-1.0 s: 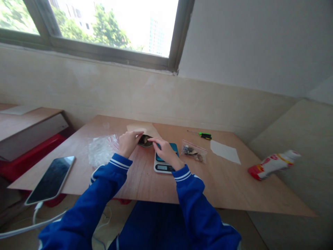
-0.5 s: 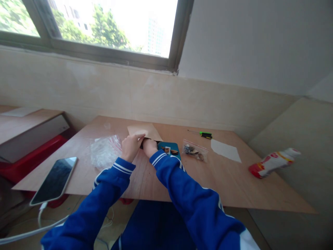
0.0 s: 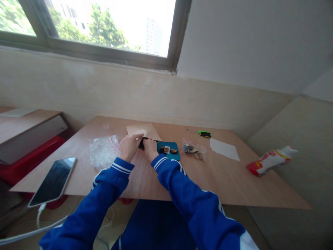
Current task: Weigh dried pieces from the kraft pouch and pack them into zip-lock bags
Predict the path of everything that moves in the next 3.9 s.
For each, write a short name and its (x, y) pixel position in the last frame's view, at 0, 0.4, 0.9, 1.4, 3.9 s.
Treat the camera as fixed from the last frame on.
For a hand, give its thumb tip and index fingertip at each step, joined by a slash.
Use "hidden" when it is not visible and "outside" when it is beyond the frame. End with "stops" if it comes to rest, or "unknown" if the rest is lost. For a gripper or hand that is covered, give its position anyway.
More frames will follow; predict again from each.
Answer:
pale dried slice: hidden (147, 144) (172, 142) (169, 144) (169, 144)

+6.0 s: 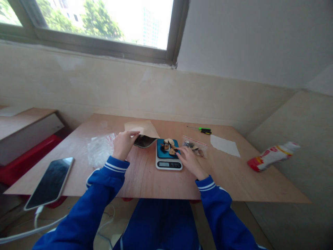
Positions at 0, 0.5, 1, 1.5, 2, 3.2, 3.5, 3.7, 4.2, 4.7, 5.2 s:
bunch of brown dried pieces: (172, 151) (169, 149) (169, 150) (169, 152) (171, 150) hidden hidden hidden hidden (165, 151) (165, 151)
dark brown dried piece: hidden hidden hidden hidden hidden hidden hidden (146, 138) (168, 142) (168, 148) (171, 149)
left hand: (138, 134)/(137, 132) (137, 134)/(137, 133) (137, 134)/(137, 133) (137, 135)/(137, 133) (137, 134)/(137, 132) (143, 136)/(144, 134) (142, 135)/(142, 133) (141, 133)/(141, 131) (140, 131)/(140, 130) stops
right hand: (177, 153)/(175, 150) (174, 155)/(172, 154) (177, 155)/(173, 154) (169, 156)/(169, 153) (174, 148)/(170, 143) unknown

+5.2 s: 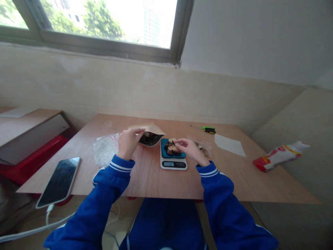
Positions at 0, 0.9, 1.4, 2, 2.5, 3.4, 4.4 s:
kraft paper pouch: (149, 131) (148, 130) (146, 130) stops
dark brown dried piece: (176, 149) hidden hidden hidden hidden hidden (183, 149)
left hand: (143, 131)/(143, 130) (144, 130)/(145, 129) (138, 128)/(136, 126) (135, 144)/(136, 140) (156, 155)/(159, 147) (167, 160)/(175, 155) (120, 163)/(118, 164)
right hand: (175, 145)/(173, 143) (157, 140)/(149, 138) (177, 148)/(173, 149) (177, 153)/(175, 151) (181, 152)/(178, 151) (181, 152)/(178, 151) (211, 176)/(206, 173)

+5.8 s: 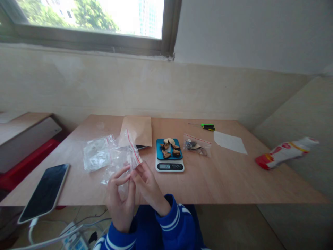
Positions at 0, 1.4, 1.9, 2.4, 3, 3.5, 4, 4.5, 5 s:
clear zip-lock bag: (130, 151) (136, 162) (132, 169) (135, 164) (150, 158) (152, 150) (151, 152) (150, 154) (152, 157)
bunch of brown dried pieces: (166, 152) (166, 152) (166, 152) (166, 152) (166, 152) (166, 152) (166, 152) (166, 149) (164, 144)
left hand: (133, 178)/(131, 178) (142, 183)/(144, 180) (127, 179)/(134, 177) (143, 181)/(145, 184) (143, 164)/(142, 173) (148, 146)/(148, 151) (147, 147)/(147, 153) (146, 148)/(145, 156) (147, 151)/(147, 158)
right hand: (131, 171)/(129, 162) (146, 176)/(143, 172) (154, 176)/(151, 177) (149, 183)/(147, 178) (172, 164)/(168, 171) (179, 152)/(179, 151) (173, 141)/(172, 139) (165, 156)/(167, 152) (166, 146)/(168, 146)

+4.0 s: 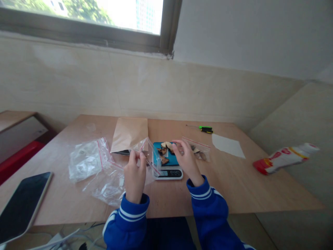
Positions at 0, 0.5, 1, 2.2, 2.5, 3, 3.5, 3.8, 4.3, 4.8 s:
clear zip-lock bag: (147, 160) (146, 162) (148, 165) (147, 167) (148, 168) (148, 169) (148, 170) (148, 170) (157, 163) (168, 185)
pale dried slice: (167, 144) (167, 144) (167, 144) (167, 144) (167, 144) (165, 145) (166, 143) (151, 168) (157, 164) (172, 187)
bunch of brown dried pieces: (163, 156) (163, 154) (162, 150) (149, 164) (149, 165) (149, 167) (149, 168) (150, 166) (151, 162) (159, 189)
dark brown dried piece: hidden hidden hidden hidden (172, 152) (154, 166) (154, 167) hidden hidden hidden
left hand: (143, 154)/(143, 160) (141, 155)/(140, 164) (143, 158)/(143, 166) (141, 161)/(142, 166) (141, 161)/(142, 167) (142, 161)/(144, 165) (140, 161)/(141, 169) (139, 162)/(140, 170) (145, 168)/(149, 170) (148, 173)/(147, 166)
right hand: (171, 146)/(170, 144) (162, 162)/(165, 157) (164, 152)/(166, 153) (167, 149)/(165, 146) (171, 154)/(170, 151) (167, 147)/(165, 143) (168, 147)/(168, 142) (162, 156)/(162, 148) (160, 176)/(167, 157) (190, 176)/(179, 178)

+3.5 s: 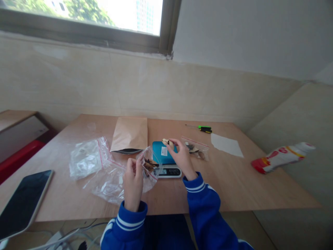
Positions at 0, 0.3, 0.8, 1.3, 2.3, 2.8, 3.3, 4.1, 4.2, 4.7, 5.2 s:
clear zip-lock bag: (147, 167) (148, 168) (156, 161) (167, 182) (168, 183) (166, 179) (163, 181) (163, 183) (164, 184) (163, 181) (161, 183)
pale dried slice: (165, 142) (151, 166) (156, 162) (171, 184) (174, 179) (171, 176) (170, 179) (167, 180) (168, 180) (165, 179) (169, 182)
bunch of brown dried pieces: (148, 166) (149, 164) (151, 160) (158, 185) (159, 189) (157, 182) (154, 185) (152, 187) (152, 188) (153, 184) hidden
left hand: (140, 159)/(141, 167) (139, 160)/(140, 167) (144, 165)/(149, 167) (147, 170)/(146, 163) (145, 170)/(147, 168) (144, 169)/(144, 170) (141, 169)/(143, 170) (148, 172)/(146, 178) (147, 172)/(146, 177) (150, 175)/(150, 176) (158, 181)/(155, 175)
right hand: (167, 145)/(168, 141) (161, 154)/(161, 146) (159, 173)/(166, 155) (188, 173)/(178, 175) (190, 172)/(185, 169) (190, 171)/(186, 170) (180, 171)/(177, 170) (173, 173)/(172, 170) (173, 174)/(172, 171) (176, 173)/(179, 164) (177, 174)/(175, 179)

